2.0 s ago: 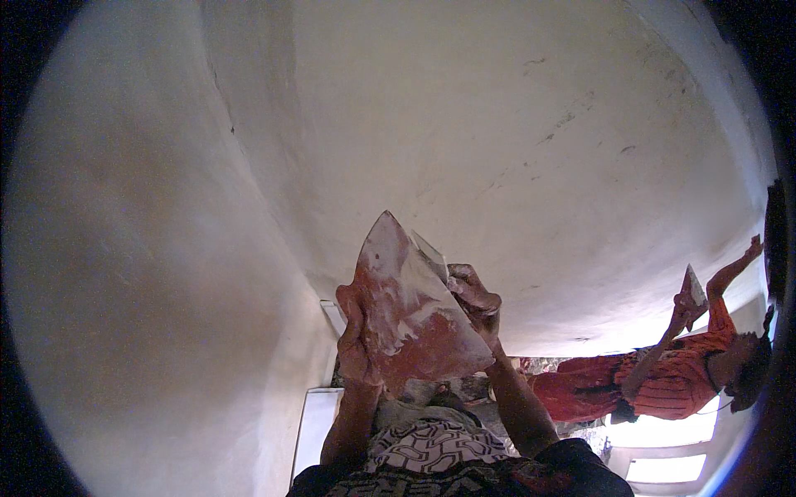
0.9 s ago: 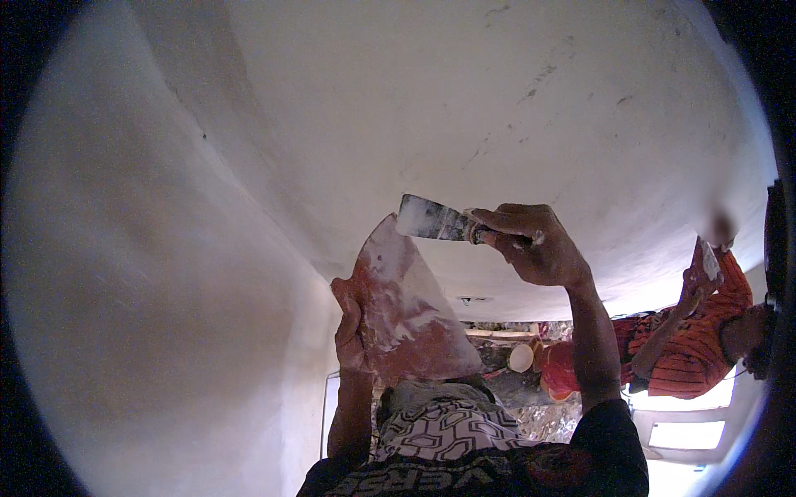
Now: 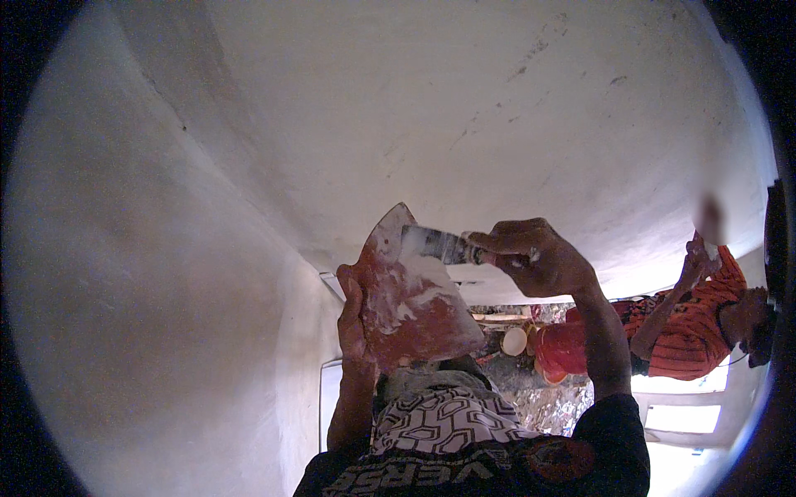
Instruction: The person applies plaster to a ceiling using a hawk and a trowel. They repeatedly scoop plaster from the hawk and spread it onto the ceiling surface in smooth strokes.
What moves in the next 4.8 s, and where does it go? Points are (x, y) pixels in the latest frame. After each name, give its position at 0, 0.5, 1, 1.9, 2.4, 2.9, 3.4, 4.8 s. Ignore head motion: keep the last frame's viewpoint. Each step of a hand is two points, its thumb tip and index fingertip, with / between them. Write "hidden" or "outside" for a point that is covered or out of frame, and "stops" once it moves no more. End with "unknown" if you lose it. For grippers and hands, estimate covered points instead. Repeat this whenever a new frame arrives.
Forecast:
wide red plastering scraper: (405, 301) (405, 299) (416, 306) (404, 309) (388, 292) (418, 269) (431, 262) (439, 266)
narrow black-handled putty knife: (470, 252) (459, 253) (474, 279) (465, 256) (513, 265) (508, 271) (491, 238) (483, 228)
left hand: (348, 283)/(378, 264) (348, 284)/(379, 264) (350, 293)/(378, 269) (348, 294)/(374, 264) (336, 320)/(352, 288) (385, 310)/(389, 277) (414, 303)/(410, 274) (417, 304)/(424, 270)
right hand: (493, 256)/(471, 236) (482, 262)/(468, 247) (492, 290)/(489, 285) (474, 281)/(461, 271) (518, 283)/(516, 269) (543, 296)/(534, 271) (544, 259)/(515, 235) (500, 240)/(486, 213)

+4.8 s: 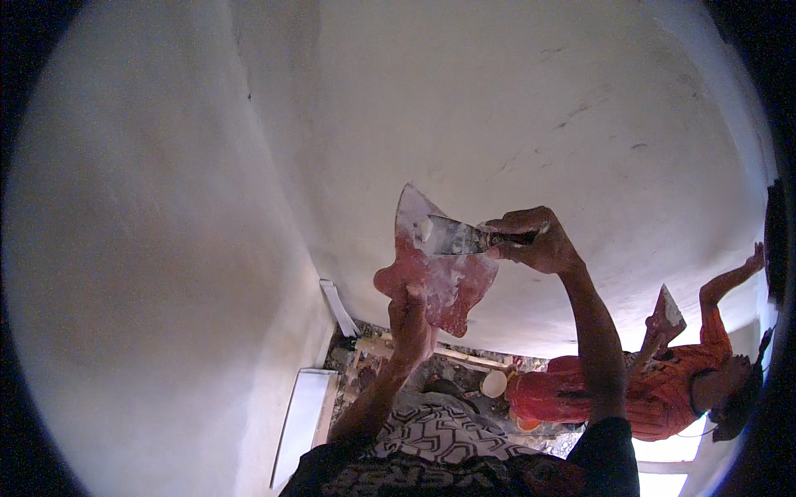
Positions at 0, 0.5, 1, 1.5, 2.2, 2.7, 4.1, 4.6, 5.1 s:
wide red plastering scraper: (435, 265) (423, 252) (439, 266) (420, 265) (432, 266) (420, 262) (367, 288) (362, 290) (357, 289)
narrow black-handled putty knife: (479, 241) (624, 109) (640, 52) (646, 61) (649, 68) (593, 148) hidden hidden (640, 90)
left hand: (409, 290)/(421, 268) (365, 269)/(390, 239) (382, 282)/(404, 251) (364, 285)/(388, 250) (375, 282)/(396, 252) (345, 264)/(381, 243) (296, 301)/(326, 266) (295, 303)/(319, 268) (293, 305)/(317, 270)
right hand: (491, 255)/(484, 228) (628, 134)/(624, 108) (655, 54)/(635, 54) (646, 16)/(637, 23) (662, 49)/(654, 62) (604, 178)/(594, 144) unknown

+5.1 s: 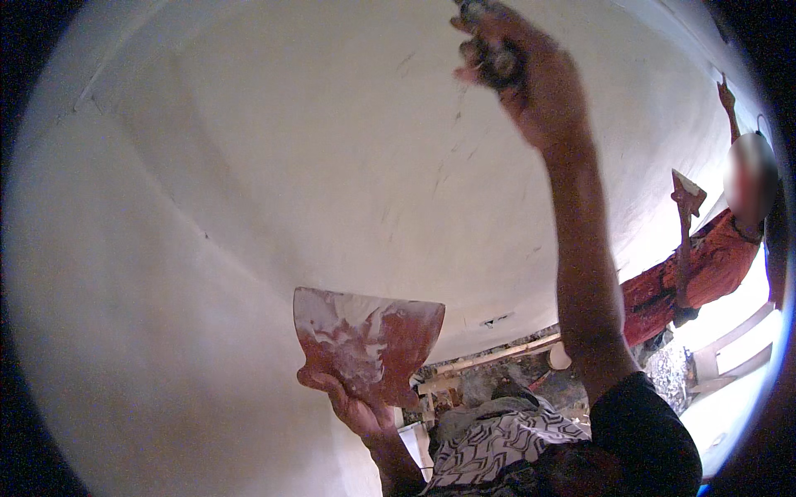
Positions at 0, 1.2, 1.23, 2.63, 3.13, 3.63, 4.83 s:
wide red plastering scraper: (366, 345) (338, 365) (338, 364) (334, 358) (333, 358) (336, 361) (411, 365)
narrow black-handled putty knife: (483, 31) (381, 8) (377, 10) (386, 11) (358, 17) (473, 6) (437, 311)
left hand: (317, 383)/(327, 345) (302, 405)/(308, 379) (300, 405)/(307, 377) (290, 397)/(299, 362) (296, 396)/(304, 371) (294, 397)/(298, 366) (347, 396)/(361, 358)
right hand: outside (371, 14)/outside (366, 18)/outside (365, 17)/outside (353, 26)/(381, 0) outside (452, 334)/(439, 315)

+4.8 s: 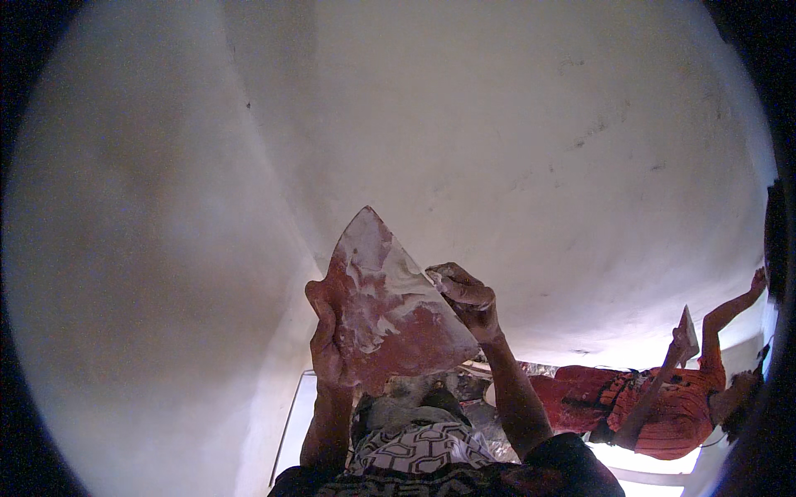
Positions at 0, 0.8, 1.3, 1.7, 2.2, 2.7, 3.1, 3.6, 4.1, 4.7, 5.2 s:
wide red plastering scraper: (386, 311) (362, 274) (375, 262) (393, 246) (396, 248) (401, 254) (378, 249) (378, 248) (377, 251) (376, 251) (384, 250)
narrow black-handled putty knife: (435, 278) (493, 291) (439, 261) (443, 257) (460, 247) (467, 222) (577, 50) (627, 35) (671, 60) (608, 25) hidden
left hand: (317, 306)/(346, 281) (312, 306)/(326, 278) (363, 308)/(353, 274) (392, 279)/(383, 250) (389, 277)/(380, 258) (359, 283)/(375, 261) (326, 269)/(346, 242) (323, 270)/(343, 238) (323, 272)/(341, 244) (323, 275)/(343, 246) (326, 272)/(351, 243)
right hand: (434, 305)/(436, 283) (509, 314)/(497, 287) (474, 311)/(448, 264) (476, 297)/(456, 261) (470, 251)/(457, 234) (482, 232)/(469, 212) (610, 62)/(574, 38) (644, 35)/(619, 33) (671, 28)/(647, 19) (624, 18)/(603, 16) outside

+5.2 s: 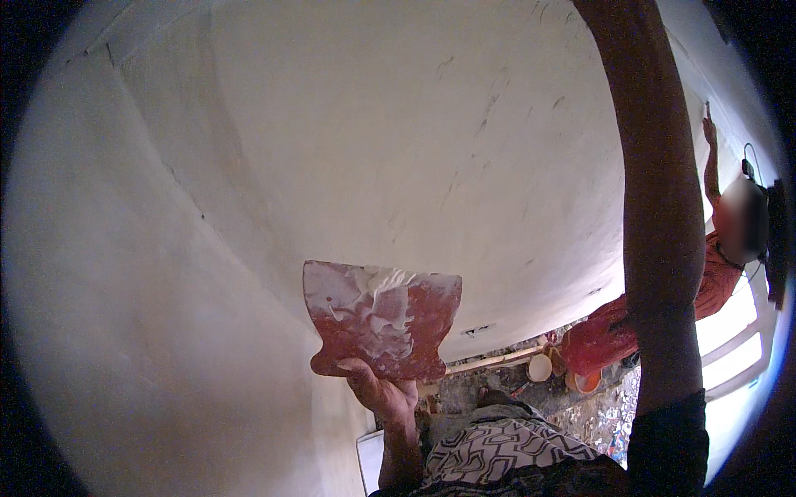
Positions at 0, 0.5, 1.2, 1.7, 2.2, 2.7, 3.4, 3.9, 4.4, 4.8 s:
wide red plastering scraper: (381, 319) (387, 317) (370, 331) (367, 337) (365, 337) (443, 299) (432, 306) (428, 276) (425, 264) (430, 242)
narrow black-handled putty knife: hidden hidden (498, 24) (465, 3) (436, 33) (481, 225) (478, 254) (534, 222) (494, 209) (486, 217)
left hand: (341, 369)/(346, 328) (339, 377)/(339, 338) (338, 381)/(334, 345) (339, 388)/(331, 356) (337, 390)/(333, 354) (378, 333)/(392, 293) (366, 336)/(379, 295) (424, 341)/(400, 309) (451, 302)/(409, 294) (459, 280)/(426, 252)
right hand: outside outside (488, 32)/(499, 14) (446, 18)/outside (427, 59)/(441, 26) (486, 250)/(478, 224) (485, 271)/(478, 254) (570, 237)/(544, 213) (545, 230)/(506, 202) (535, 226)/(497, 207)

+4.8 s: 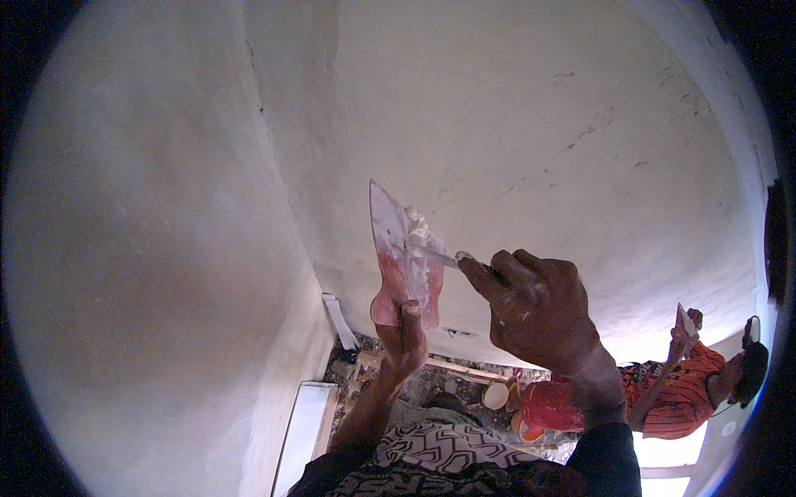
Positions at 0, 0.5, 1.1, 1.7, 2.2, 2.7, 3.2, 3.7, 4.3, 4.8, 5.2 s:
wide red plastering scraper: (404, 258) (416, 262) (395, 267) (401, 262) (394, 265) (380, 270) (368, 274) (392, 265) (400, 252) stops
narrow black-handled putty knife: (460, 263) (500, 233) (569, 40) (611, 49) (641, 58) (583, 45) (524, 30) (519, 238) (471, 245) (461, 239) (477, 240)
left hand: (408, 305)/(401, 264) (363, 297)/(375, 270) (344, 302)/(353, 260) (343, 299)/(355, 259) (342, 302)/(355, 257) (333, 310)/(340, 273) (327, 314)/(329, 280) (347, 304)/(357, 270) (393, 297)/(378, 269) (414, 286)/(405, 258) (391, 284)/(389, 255)
right hand: (502, 293)/(473, 260) (516, 247)/(501, 216) (594, 41)/(567, 31) outside (637, 37)/(625, 29) (568, 45)/(579, 33) (504, 38)/(536, 22) (526, 251)/(514, 223) (502, 275)/(478, 242) (498, 266)/(466, 237) (496, 248)/(477, 229)

